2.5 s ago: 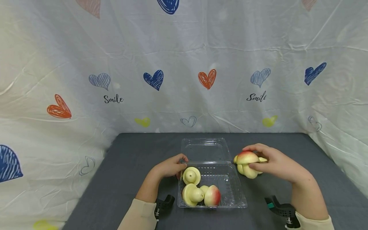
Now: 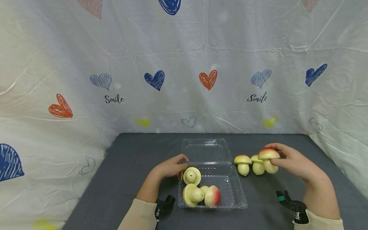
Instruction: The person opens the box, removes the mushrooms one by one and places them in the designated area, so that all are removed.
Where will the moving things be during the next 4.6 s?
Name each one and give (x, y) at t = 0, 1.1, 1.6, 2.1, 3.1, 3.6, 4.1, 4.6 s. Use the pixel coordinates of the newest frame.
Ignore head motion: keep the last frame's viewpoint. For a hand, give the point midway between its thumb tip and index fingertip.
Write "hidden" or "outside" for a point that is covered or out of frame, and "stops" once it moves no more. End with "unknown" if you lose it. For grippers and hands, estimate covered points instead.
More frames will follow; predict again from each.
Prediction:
yellow toy mushroom with red cap: (269, 159) (278, 159) (280, 161) (278, 164) stops
right hand: (265, 154) (275, 153) (279, 155) (279, 157) (276, 161) (272, 154) (246, 154) (220, 166)

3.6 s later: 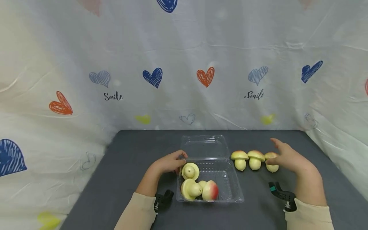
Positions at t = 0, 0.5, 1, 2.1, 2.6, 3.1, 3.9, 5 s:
yellow toy mushroom with red cap: (209, 190) (209, 190) (209, 190) (207, 183) (206, 184) (206, 185) (213, 179) (202, 181)
left hand: (186, 160) (182, 156) (181, 165) (181, 165) (182, 165) (179, 168) (179, 171) (176, 165)
right hand: (268, 150) (242, 150) (217, 162) (207, 188) (207, 181) (206, 182) (211, 174) (201, 180)

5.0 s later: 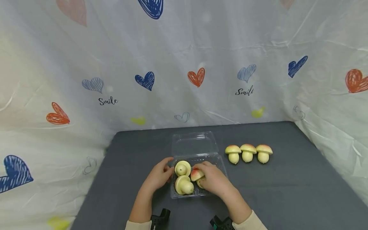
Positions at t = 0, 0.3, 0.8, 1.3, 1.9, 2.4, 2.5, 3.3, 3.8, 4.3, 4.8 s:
yellow toy mushroom with red cap: (198, 177) (200, 176) (202, 170) (207, 167) (217, 163) (221, 161) (222, 161) (231, 162) (233, 165) (234, 167) (235, 169)
right hand: (197, 176) (197, 174) (198, 167) (203, 164) (215, 161) (220, 158) (221, 158) (230, 158) (234, 161) (234, 165) (235, 166)

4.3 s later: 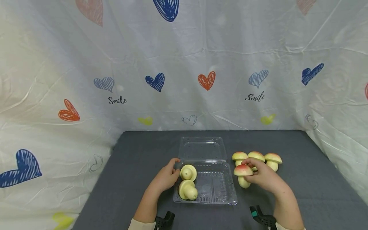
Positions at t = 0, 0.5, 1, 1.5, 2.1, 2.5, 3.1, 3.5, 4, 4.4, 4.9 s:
right hand: (242, 172) (243, 173) (243, 176) (245, 173) (246, 174) (245, 168) (239, 168) (232, 169) (218, 173) (210, 176) (201, 181)

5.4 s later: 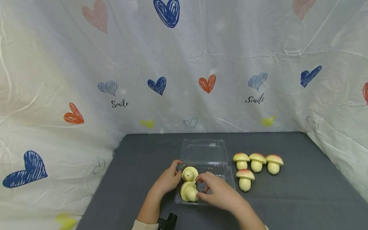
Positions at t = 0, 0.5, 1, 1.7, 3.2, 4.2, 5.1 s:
yellow toy mushroom with red cap: (189, 192) (189, 192) (190, 192) (189, 193) (199, 185) (207, 180) (214, 180)
right hand: (194, 190) (189, 194) (191, 194) (192, 197) (197, 183) (206, 177) (215, 179)

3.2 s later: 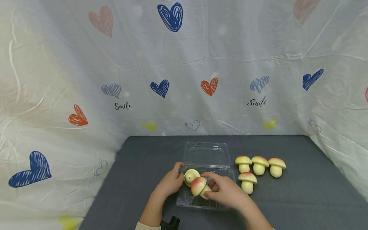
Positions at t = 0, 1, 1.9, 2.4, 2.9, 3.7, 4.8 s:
yellow toy mushroom with red cap: (201, 188) (210, 182) (216, 182) (221, 180) (225, 179) (235, 179) (249, 179)
right hand: (200, 185) (208, 180) (217, 182) (222, 179) (226, 179) (233, 178) (247, 178)

